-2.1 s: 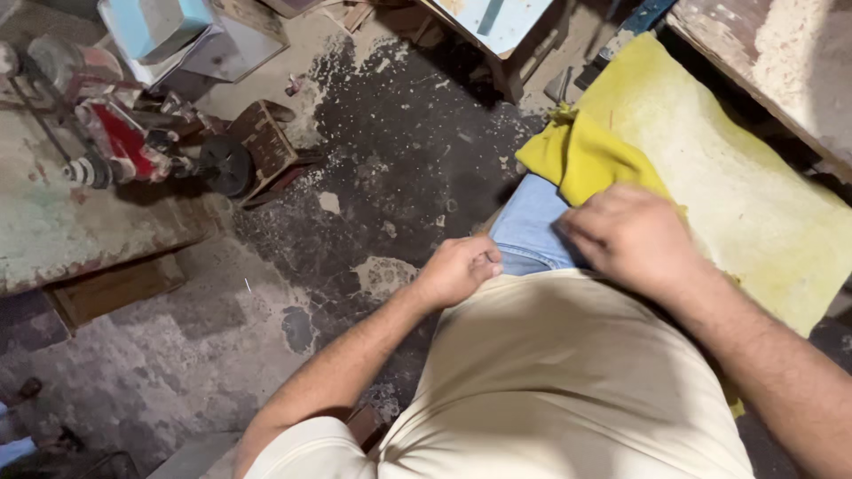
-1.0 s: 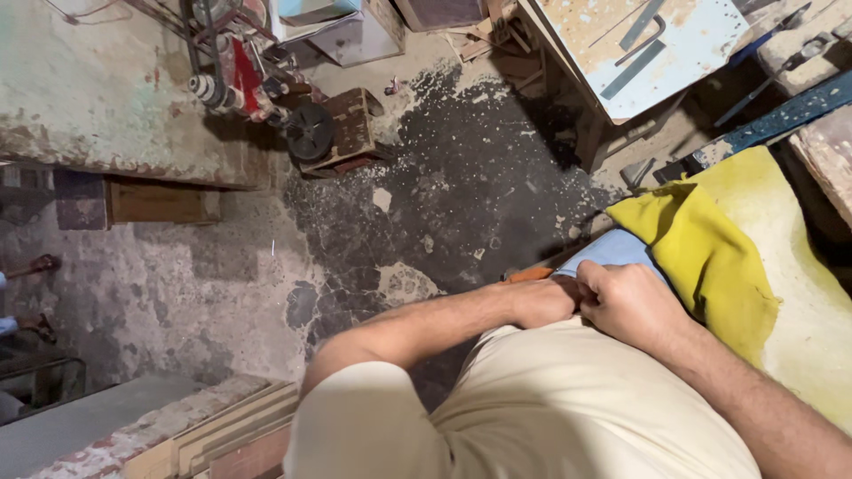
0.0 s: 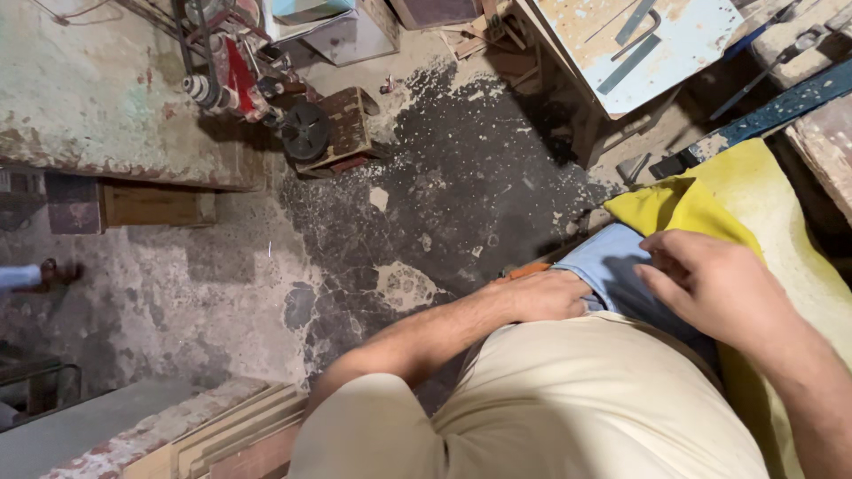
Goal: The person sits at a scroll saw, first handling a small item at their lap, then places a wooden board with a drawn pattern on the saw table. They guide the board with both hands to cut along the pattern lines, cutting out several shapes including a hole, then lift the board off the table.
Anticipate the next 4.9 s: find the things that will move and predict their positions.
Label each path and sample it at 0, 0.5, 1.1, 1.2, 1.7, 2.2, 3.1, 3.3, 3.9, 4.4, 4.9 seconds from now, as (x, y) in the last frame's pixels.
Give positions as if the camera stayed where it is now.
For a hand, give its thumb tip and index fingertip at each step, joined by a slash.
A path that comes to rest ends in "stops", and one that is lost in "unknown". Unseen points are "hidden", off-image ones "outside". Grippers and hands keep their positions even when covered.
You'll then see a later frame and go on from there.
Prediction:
red and white foil packet: hidden (569, 299) (559, 303) (563, 301) (600, 276) (623, 292) (646, 304) (653, 301) (672, 322) (672, 316) (663, 341)
left hand: (580, 307)/(586, 293) (526, 319)/(533, 306) (529, 310)/(547, 289) (536, 300)/(539, 297) (595, 255)/(592, 247) (627, 272)/(613, 264) (662, 274)/(662, 274) (668, 277)/(668, 277) (692, 292)/(696, 288) (685, 283)/(691, 280) (679, 299)/(680, 306)
right hand: (637, 273)/(650, 253) (683, 275)/(698, 244) (626, 304)/(627, 282) (623, 304)/(625, 282) (609, 291)/(619, 275) (658, 275)/(668, 258) (664, 285)/(669, 278) (673, 283)/(677, 280) (697, 293)/(705, 296) (692, 285)/(696, 289) (693, 298)/(698, 307)

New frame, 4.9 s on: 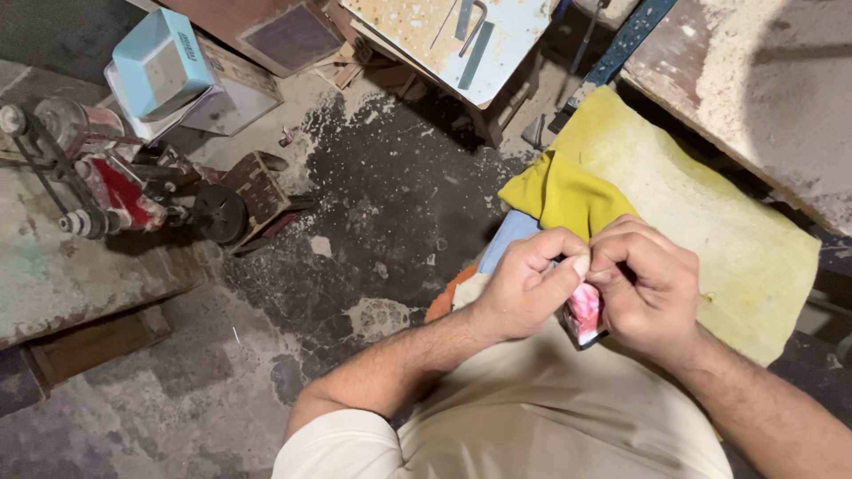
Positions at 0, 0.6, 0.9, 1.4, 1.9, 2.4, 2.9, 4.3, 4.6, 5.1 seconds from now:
red and white foil packet: (584, 307) (567, 279) (563, 289) (552, 278) (534, 259) (490, 201) (560, 227) (565, 252) (559, 256) (555, 249)
thin torn wrapper strip: hidden hidden hidden (601, 268) (615, 277) (525, 233) hidden (402, 195) stops
left hand: (584, 264)/(589, 269) (572, 256)/(553, 255) (569, 243)/(569, 249) (557, 225)/(547, 233) (538, 205)/(527, 212) (468, 160)/(472, 166) (548, 242)/(547, 207) (549, 248)/(558, 218) (548, 246)/(556, 221) (526, 242)/(555, 228)
right hand: (593, 259)/(599, 267) (582, 247)/(582, 240) (581, 247)/(588, 252) (593, 254)/(599, 260) (616, 278)/(604, 269) (554, 257)/(550, 222) (601, 245)/(609, 234) (584, 295)/(603, 258) (568, 319)/(583, 264) (569, 273)/(578, 255)

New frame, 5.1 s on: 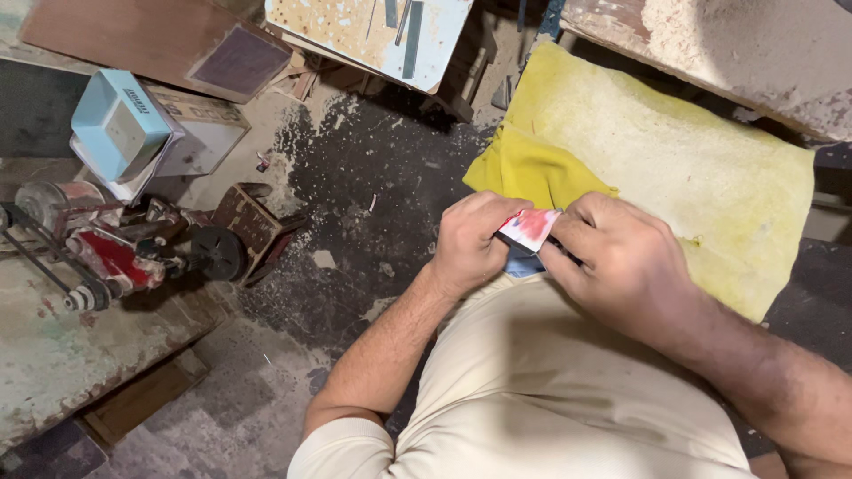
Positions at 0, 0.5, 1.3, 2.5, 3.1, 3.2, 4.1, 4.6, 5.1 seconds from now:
red and white foil packet: (528, 228) (536, 226) (526, 241) (479, 230) (482, 231) (491, 234) (455, 247) (473, 293) (484, 293)
tiny white pouch: hidden (581, 220) (627, 213) hidden hidden hidden hidden hidden hidden
left hand: (502, 224)/(525, 204) (493, 223)/(519, 205) (522, 230)/(531, 216) (467, 233)/(477, 213) (474, 237)/(482, 217) (481, 240)/(485, 220) (444, 254)/(445, 221) (450, 307)/(481, 277) (467, 314)/(494, 277)
right hand: (544, 251)/(548, 231) (588, 236)/(584, 216) (639, 220)/(630, 195) (701, 407)/(724, 373) outside/(739, 468) (663, 394)/(657, 317) (511, 272)/(509, 253) (509, 280)/(507, 258) (506, 271)/(504, 251)

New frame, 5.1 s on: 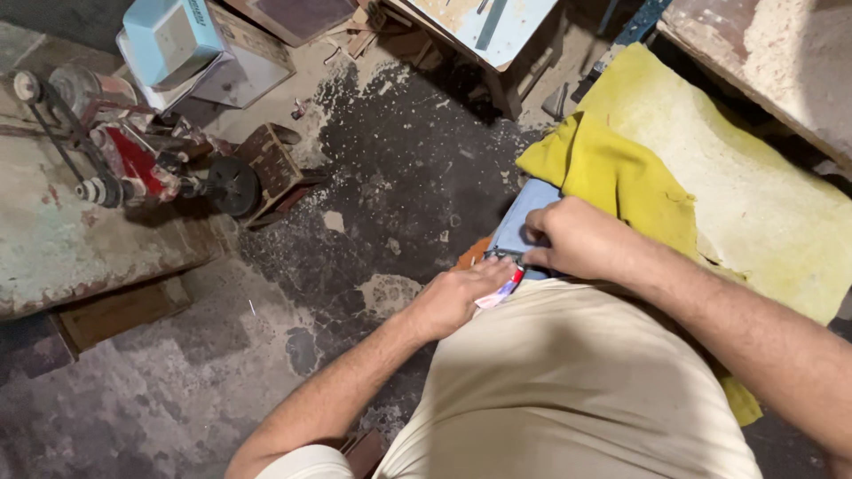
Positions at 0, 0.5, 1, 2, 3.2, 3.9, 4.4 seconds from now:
yellow cloth: (692, 200) (692, 200) (692, 200) (684, 224) (680, 217) (663, 234) (669, 239)
left hand: (476, 299)/(514, 269) (509, 285)/(523, 279) (532, 264)/(534, 251) (528, 267)/(527, 255) (495, 247)/(502, 238) (491, 250)/(493, 245) (681, 100)/(699, 65)
right hand: (529, 263)/(532, 245) (518, 251)/(513, 231) (504, 245)/(499, 228) (668, 164)/(679, 153) (552, 272)/(535, 257) (719, 280)/(719, 257) outside

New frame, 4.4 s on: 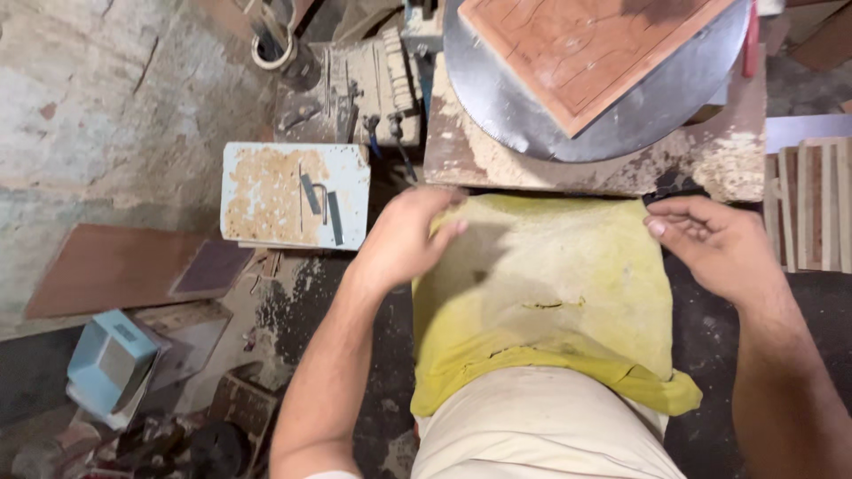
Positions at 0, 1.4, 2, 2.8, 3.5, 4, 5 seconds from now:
wooden board with drawn pattern: (592, 27) (603, 13) (611, 20) (614, 19) (610, 27) (591, 24) (567, 34)
left hand: (460, 225)/(456, 199) (546, 14)/outside (552, 10)/outside (552, 10)/outside (542, 23)/outside (530, 46)/outside (559, 8)/outside
right hand: (656, 228)/(655, 210) (589, 132)/(676, 41) (572, 154)/(667, 55) (573, 153)/(665, 55) (589, 156)/(665, 43) (624, 148)/(662, 10) (662, 98)/(658, 22)

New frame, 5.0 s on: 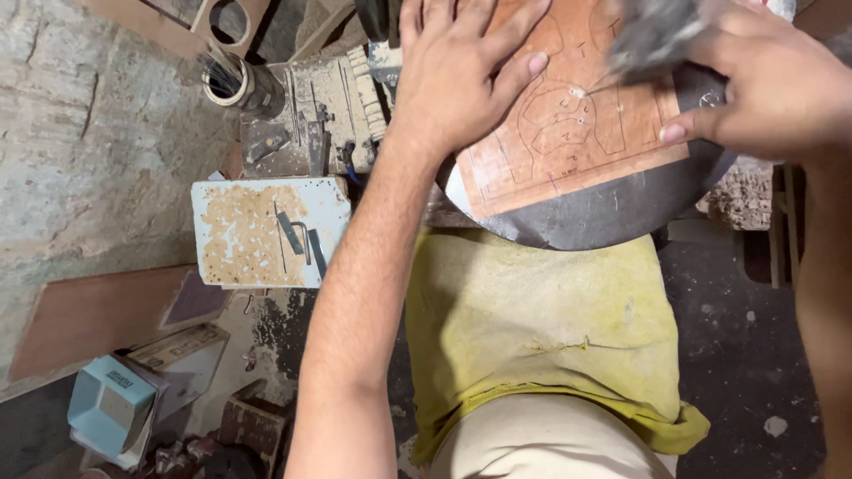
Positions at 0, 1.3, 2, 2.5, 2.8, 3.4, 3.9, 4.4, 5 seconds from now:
wooden board with drawn pattern: (552, 73) (549, 90) (555, 84) (557, 91) (556, 95) (552, 108) (537, 114) (545, 113) (549, 112)
left hand: (543, 55)/outside (528, 75)/(510, 13) (525, 81)/(503, 20) (518, 81)/(495, 21) (507, 95)/(486, 40) (498, 135)/(471, 74) (504, 163)/(476, 102) (516, 175)/(477, 120) (527, 178)/(486, 127)
right hand: (661, 140)/(654, 54) (639, 158)/(659, 63) (626, 167)/(664, 98) (609, 165)/(669, 77) (623, 164)/(663, 60) (660, 123)/(677, 47) (673, 95)/(640, 56) (670, 76)/(645, 9) (646, 70)/(626, 46)

